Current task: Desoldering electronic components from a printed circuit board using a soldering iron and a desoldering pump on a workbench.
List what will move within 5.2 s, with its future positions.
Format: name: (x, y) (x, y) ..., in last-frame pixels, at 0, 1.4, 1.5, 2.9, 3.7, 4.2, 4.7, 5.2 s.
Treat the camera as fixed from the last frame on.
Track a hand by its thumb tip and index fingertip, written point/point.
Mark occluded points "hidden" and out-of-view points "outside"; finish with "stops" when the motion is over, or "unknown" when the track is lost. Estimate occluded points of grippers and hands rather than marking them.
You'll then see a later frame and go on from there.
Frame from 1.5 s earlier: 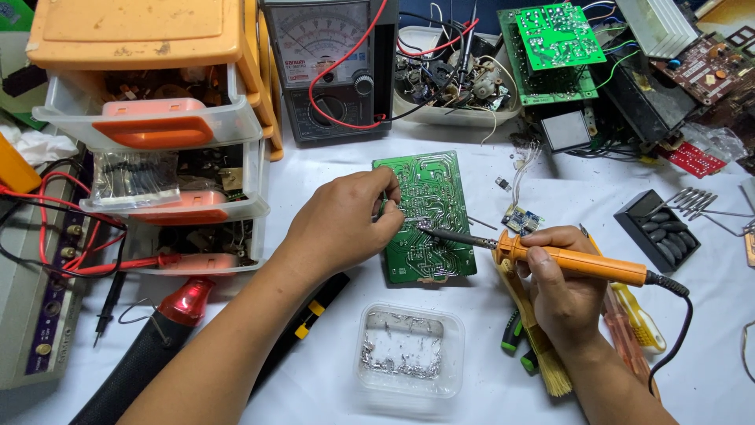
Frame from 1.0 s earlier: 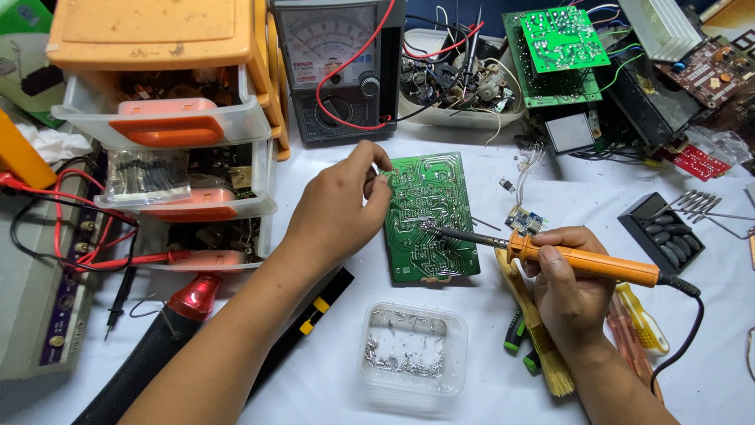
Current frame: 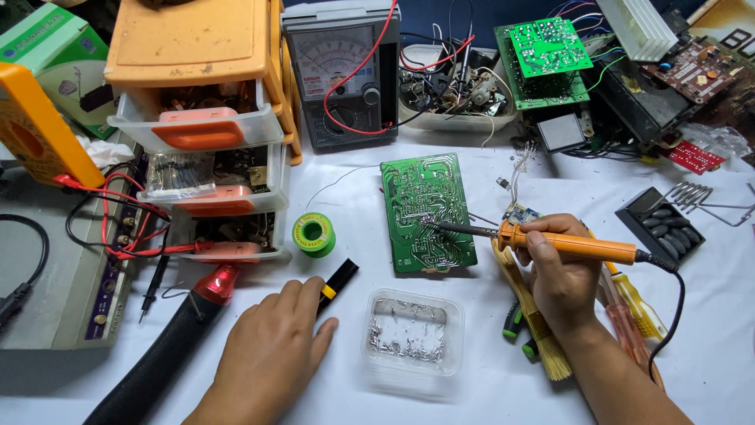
orange soldering iron: (550, 242) (543, 240) (544, 241) (551, 243) (570, 238) (568, 239) (567, 239) (557, 238)
black and yellow desoldering pump: (316, 301) (339, 170) (336, 173) (352, 180) (362, 228) (348, 300) (357, 266) (343, 160)
left hand: (332, 321)/(317, 288) (339, 181)/(346, 146) (335, 184)/(345, 149) (360, 191)/(367, 179) (280, 209)/(373, 246) (356, 301)/(366, 320) (381, 281)/(380, 262) (342, 163)/(345, 142)
right hand: (535, 235)/(526, 232) (529, 234)/(520, 229) (529, 233)/(521, 230) (534, 236)/(529, 232) (554, 230)/(546, 229) (551, 229)/(542, 231) (550, 231)/(542, 231) (538, 231)/(530, 231)

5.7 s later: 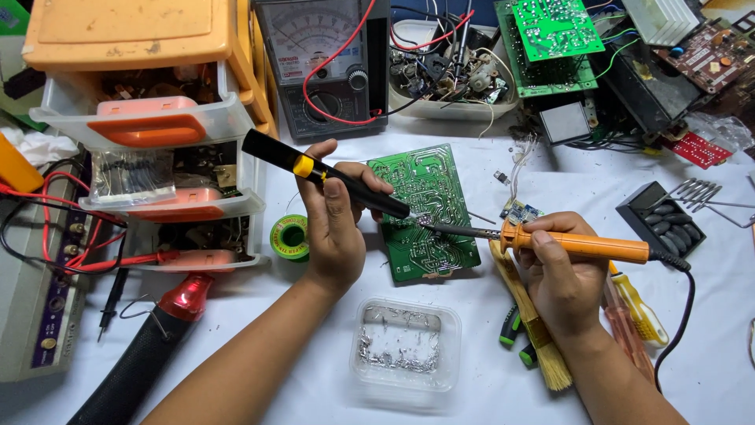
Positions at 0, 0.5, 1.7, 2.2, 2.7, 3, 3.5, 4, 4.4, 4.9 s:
orange soldering iron: (557, 241) (558, 243) (571, 243) (576, 246) (570, 246) stops
left hand: (323, 184)/(335, 148) (325, 185)/(338, 151) (333, 186)/(342, 156) (342, 189)/(352, 161) (340, 192)/(350, 165) stops
right hand: (541, 234)/(530, 229) (544, 235)/(536, 231) (555, 237)/(545, 233) (557, 238)/(549, 235) (551, 238)/(543, 236) stops

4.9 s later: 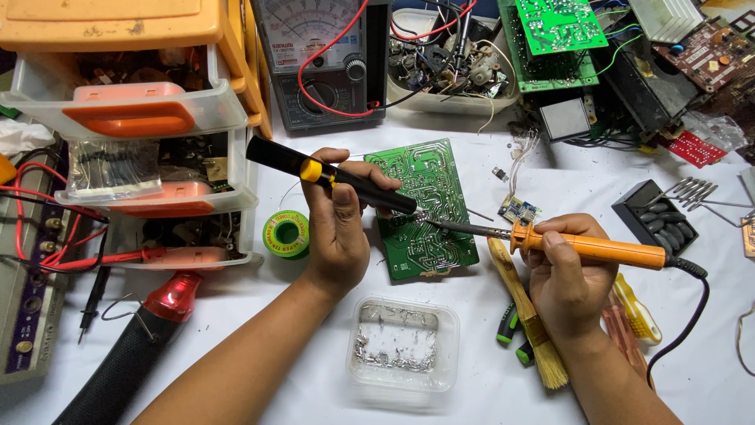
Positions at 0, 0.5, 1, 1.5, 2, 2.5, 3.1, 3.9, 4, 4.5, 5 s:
orange soldering iron: (570, 244) (572, 245) (570, 245) (571, 244) (571, 244) (570, 244) (576, 244) (583, 241) (585, 240) stops
black and yellow desoldering pump: (332, 176) (331, 175) (332, 175) (331, 175) (330, 175) (330, 175) (329, 175) (327, 176) (321, 175) (366, 200) (286, 299)
left hand: (340, 188)/(349, 162) (339, 189)/(348, 162) (338, 190)/(347, 163) (338, 189)/(348, 162) (338, 189)/(348, 161) (338, 188)/(348, 162) (338, 189)/(347, 162) (335, 190)/(344, 162) (329, 189)/(338, 159) (377, 236)/(362, 179) (301, 322)/(294, 278)
right hand: (551, 237)/(541, 234) (552, 237)/(544, 234) (551, 236)/(543, 233) (552, 237)/(544, 234) (552, 237)/(544, 234) (551, 236)/(543, 233) (557, 236)/(550, 231) (565, 232)/(557, 227) (568, 231)/(559, 227) stops

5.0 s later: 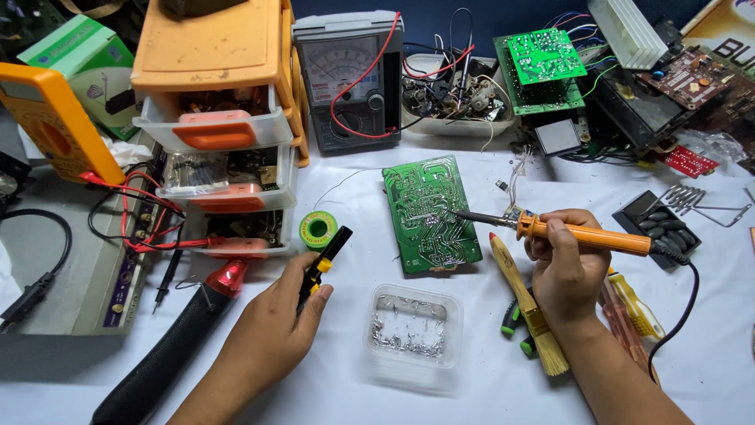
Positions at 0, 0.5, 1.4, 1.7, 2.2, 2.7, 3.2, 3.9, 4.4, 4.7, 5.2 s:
orange soldering iron: (569, 233) (569, 232) (570, 231) (572, 231) (570, 229) (595, 214) (715, 133) (548, 198) (533, 207) (528, 207) (515, 207)
thin solder wire from green spool: (342, 181) (342, 181) (369, 179) (377, 179) (391, 172) (389, 181) (383, 176) stops
left hand: (325, 291)/(320, 260) (335, 282)/(326, 244) (380, 208)/(378, 165) (369, 178)/(364, 161) (388, 172)/(393, 171) (389, 185)/(387, 187) (381, 179)/(380, 182) (380, 176)/(379, 179) stops
right hand: (554, 222)/(544, 222) (553, 223)/(546, 224) (556, 222)/(547, 220) (556, 220)/(545, 217) (557, 219)/(546, 216) (585, 208)/(579, 201) (742, 132)/(722, 131) (533, 185)/(524, 187) (522, 195)/(512, 196) (515, 197)/(507, 196) (497, 201)/(491, 196)

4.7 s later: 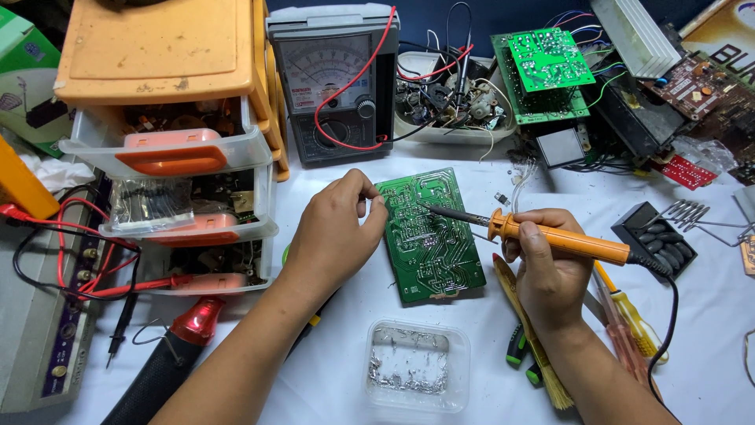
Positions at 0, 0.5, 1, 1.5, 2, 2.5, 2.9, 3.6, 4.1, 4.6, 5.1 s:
orange soldering iron: (543, 234) (528, 235) (520, 236) (516, 236) (516, 237) (514, 235) (514, 234) (515, 233) (520, 234) (555, 241) (556, 241)
thin solder wire from green spool: (380, 198) (377, 195) (377, 198) (382, 197) (383, 198) (384, 198) (385, 197) (385, 197) (377, 192) (370, 179) (364, 197)
left hand: (372, 200)/(374, 200) (369, 200)/(371, 199) (373, 201)/(374, 202) (374, 203)/(375, 201) (374, 202)/(375, 202) (374, 202)/(376, 202) (376, 202)/(377, 202) (376, 201)/(377, 200) (367, 197)/(372, 193) (344, 190)/(362, 183) (356, 225)/(357, 197)
right hand: (529, 224)/(518, 220) (510, 229)/(501, 220) (500, 231)/(493, 219) (499, 232)/(492, 218) (499, 233)/(491, 220) (496, 231)/(490, 219) (494, 230)/(488, 217) (493, 230)/(486, 218) (501, 229)/(492, 217) (544, 228)/(530, 218) (543, 228)/(529, 220)

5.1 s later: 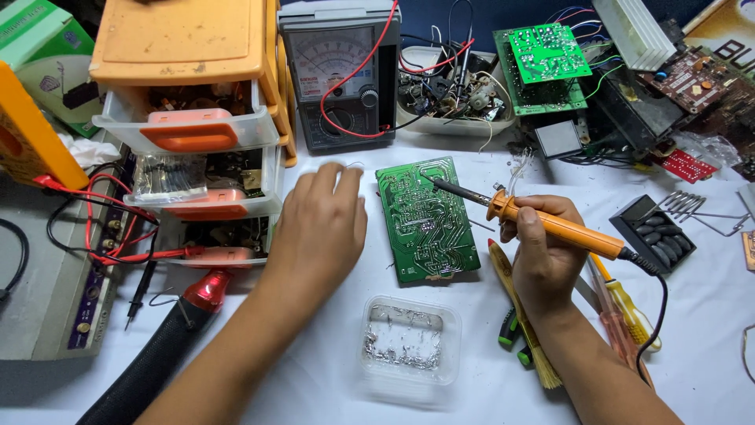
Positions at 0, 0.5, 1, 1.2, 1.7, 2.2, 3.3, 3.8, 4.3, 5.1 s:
black and yellow desoldering pump: (314, 285) (315, 279) (334, 160) (358, 116) (335, 131) (336, 143) (385, 285) (372, 248) (339, 111) (332, 147)
thin solder wire from green spool: (355, 164) (308, 183) stops
left hand: (354, 203)/(356, 177) (317, 298)/(305, 292) (353, 181)/(345, 151) (371, 129)/(351, 102) (325, 135)/(327, 105) (333, 150)/(338, 116) (387, 270)/(402, 314) (383, 260)/(396, 243) (343, 123)/(352, 95) (336, 162)/(339, 130)

